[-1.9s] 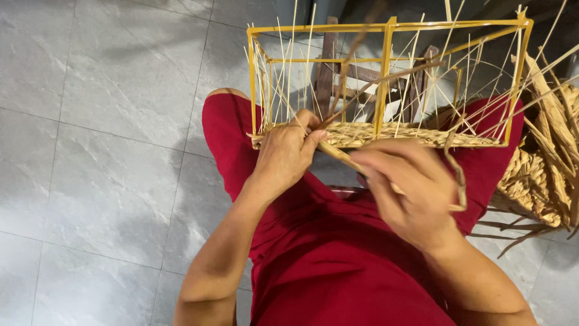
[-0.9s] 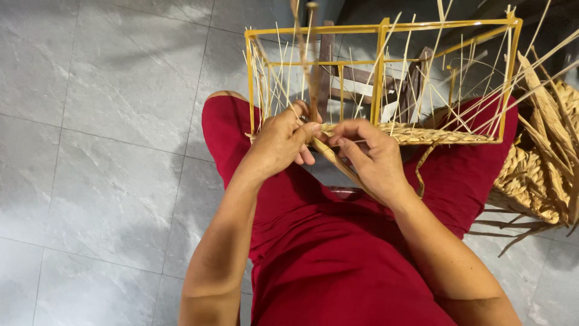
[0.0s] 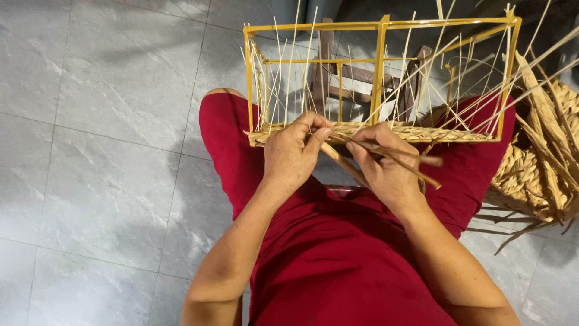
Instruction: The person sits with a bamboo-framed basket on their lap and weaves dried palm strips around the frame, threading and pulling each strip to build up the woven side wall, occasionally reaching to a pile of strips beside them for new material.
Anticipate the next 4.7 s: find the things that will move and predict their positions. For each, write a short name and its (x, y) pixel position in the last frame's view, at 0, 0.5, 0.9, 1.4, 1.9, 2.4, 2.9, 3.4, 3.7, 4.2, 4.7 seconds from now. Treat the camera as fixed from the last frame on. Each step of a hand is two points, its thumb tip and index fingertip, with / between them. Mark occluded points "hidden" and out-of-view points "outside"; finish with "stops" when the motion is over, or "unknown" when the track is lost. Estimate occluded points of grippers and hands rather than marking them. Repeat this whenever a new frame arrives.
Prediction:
yellow-framed partly woven basket: (378, 86) (380, 88) (381, 84) (377, 84) (375, 85) (360, 86) (383, 81) stops
long bent dried palm strip: (358, 177) (358, 177) (362, 176) (369, 177) (355, 190) (349, 194) stops
short brown palm strip ends: (394, 156) (399, 154) (408, 152) (408, 152) (408, 152) (408, 152) (408, 152) (408, 152) (408, 152) (408, 152) hidden
long tapered dried palm strip: hidden hidden hidden hidden hidden (561, 132) (578, 145) (480, 208) (450, 198) (424, 201) (363, 147)
left hand: (329, 129)/(324, 128) (261, 127)/(261, 118) (268, 130)/(262, 131) (253, 145)/(243, 129) (313, 149)/(307, 128) (293, 156)/(288, 145) (356, 183)/(361, 172) (414, 191)/(420, 183) (325, 155)/(327, 147) (370, 196)/(370, 180) (334, 138)/(335, 125)
right hand: (349, 143)/(356, 140) (359, 147)/(361, 144) (375, 171)/(373, 172) (375, 170)/(370, 167) (369, 192)/(367, 184) (573, 129)/outside outside (482, 216)/(488, 203) (500, 210)/(493, 201) (394, 194)/(393, 181) (362, 151)/(361, 137)

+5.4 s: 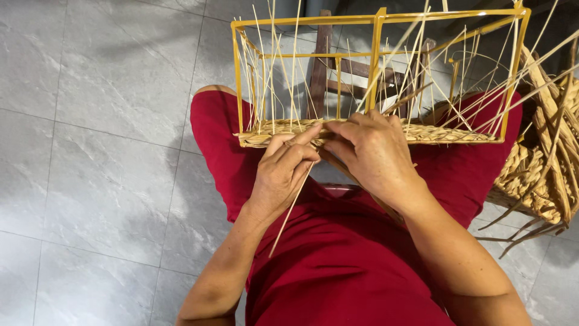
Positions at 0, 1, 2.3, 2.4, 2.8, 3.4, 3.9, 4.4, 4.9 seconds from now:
long bent dried palm strip: (385, 206) (385, 206) (385, 206) (385, 206) (385, 206) (428, 164) (443, 126) (456, 110) (392, 149)
long tapered dried palm strip: (398, 104) (394, 151) (438, 148) (438, 148) (435, 150) (373, 156) (377, 152) (380, 161) (384, 179)
left hand: (317, 159)/(315, 155) (334, 155)/(335, 130) (343, 130)/(339, 125) (341, 136)/(339, 130) (346, 161)/(334, 138) (341, 128)/(340, 119) (349, 127)/(338, 123) (344, 127)/(333, 128) (349, 138)/(354, 131)
right hand: (329, 148)/(330, 126) (398, 150)/(388, 140) (399, 141)/(395, 135) (416, 140)/(407, 141) (438, 145)/(431, 142) (379, 173)/(370, 156) (391, 147)/(389, 137) (396, 107)/(396, 105) (380, 121)/(376, 117)

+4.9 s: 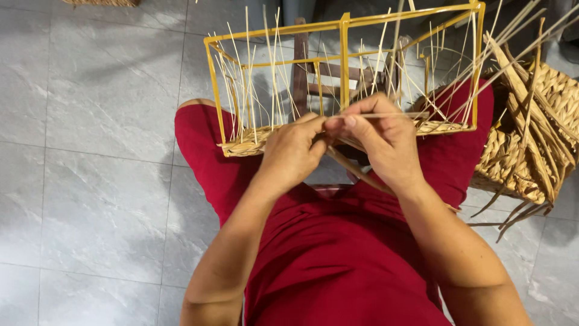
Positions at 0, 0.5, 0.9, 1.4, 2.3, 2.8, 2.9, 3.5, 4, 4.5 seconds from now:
long bent dried palm strip: (362, 145) (351, 141) (363, 139) (376, 138) (427, 83) (456, 90) (454, 92) (413, 191) stops
long tapered dried palm strip: (362, 175) (351, 157) (354, 159) (375, 158) (350, 59) (319, 64) (332, 59) (390, 67) (444, 134) (456, 142)
left hand: (327, 139)/(330, 131) (338, 123)/(335, 126) (341, 136)/(326, 120) (332, 133)/(332, 123) (330, 127)/(325, 111) (341, 121)/(334, 126) (341, 121)/(335, 124) (342, 120)/(340, 114) (341, 151)/(344, 124) (338, 146)/(357, 132)
right hand: (352, 120)/(348, 116) (349, 141)/(353, 138) (359, 146)/(357, 137) (394, 164)/(380, 150) (340, 99)/(342, 83) (392, 100)/(387, 74) (374, 101)/(374, 69) (395, 88)/(384, 85) (427, 140)/(424, 138) (415, 172)/(413, 161)

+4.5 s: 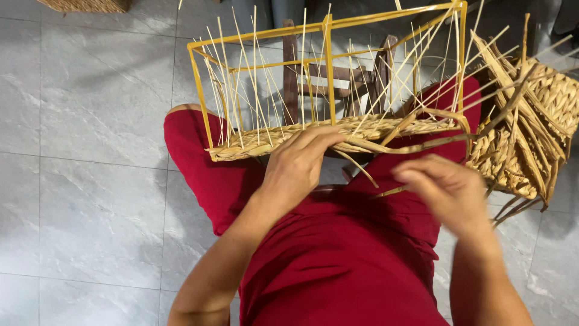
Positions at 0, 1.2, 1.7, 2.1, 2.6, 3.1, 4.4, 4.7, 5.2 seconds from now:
long bent dried palm strip: (434, 112) (427, 95) (423, 80) (424, 123) (422, 123) (401, 150) (432, 135) (422, 154) (380, 148)
long tapered dried palm strip: (434, 143) (430, 142) (446, 131) (359, 153) (367, 159) (370, 169) (382, 174) (431, 174) (440, 74)
left hand: (322, 149)/(339, 135) (342, 137)/(338, 129) (341, 140)/(340, 134) (335, 134)/(336, 126) (331, 135)/(336, 124) (329, 128)/(331, 123) (352, 125)/(346, 122) (354, 137)/(354, 134) (355, 129)/(351, 125)
right hand: (401, 172)/(399, 162) (391, 176)/(398, 178) (367, 139)/(370, 129) (368, 150)/(356, 136) (363, 127)/(362, 105) (371, 141)/(364, 113) (385, 195)/(396, 171) (437, 187)/(445, 172) (393, 133)/(386, 121)

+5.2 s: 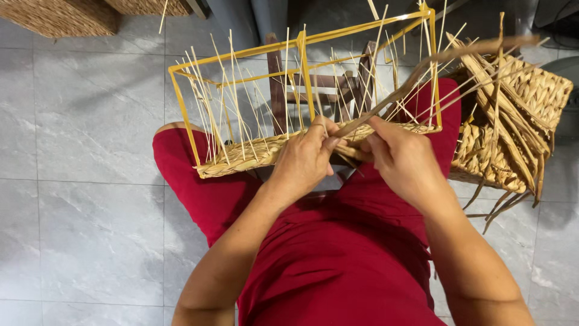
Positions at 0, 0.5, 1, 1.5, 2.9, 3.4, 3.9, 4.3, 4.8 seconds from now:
long bent dried palm strip: (362, 156) (361, 155) (362, 157) (375, 163) (421, 157) (450, 124) (414, 136) (414, 143) (407, 137)
long tapered dried palm strip: (412, 81) (384, 113) (393, 173) (417, 149) (389, 184) (406, 196) (401, 180) (391, 169) (391, 169)
left hand: (335, 139)/(332, 135) (346, 135)/(343, 133) (336, 139)/(321, 119) (354, 135)/(348, 132) (353, 145)/(357, 137) (359, 137)/(368, 121) (370, 130)/(369, 132) (362, 123)/(365, 129) (216, 172)/(214, 167)
right hand: (373, 140)/(366, 129) (360, 136)/(365, 118) (369, 138)/(382, 136) (387, 162)/(379, 156) (372, 123)/(374, 115) (409, 130)/(402, 128) (395, 151)/(389, 143) (419, 138)/(409, 137) (456, 170)/(443, 173)

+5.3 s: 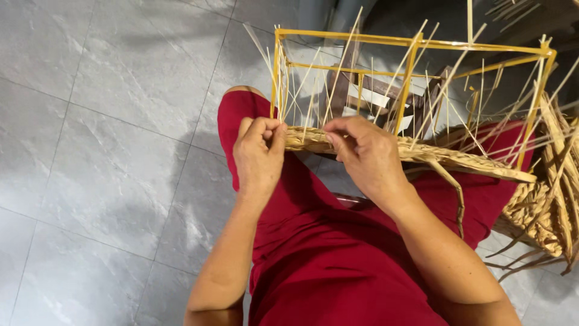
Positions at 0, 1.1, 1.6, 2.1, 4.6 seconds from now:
yellow-framed partly woven basket: (404, 100) (404, 101) (408, 101) (407, 101) (459, 113)
left hand: (284, 126)/(279, 125) (321, 155)/(316, 144) (328, 154)/(330, 132) (349, 156)/(350, 130) (467, 259)/(458, 246)
right hand: (330, 135)/(330, 125) (357, 129)/(351, 121) (362, 143)/(360, 131) (357, 120)/(362, 119) (396, 229)/(398, 230)

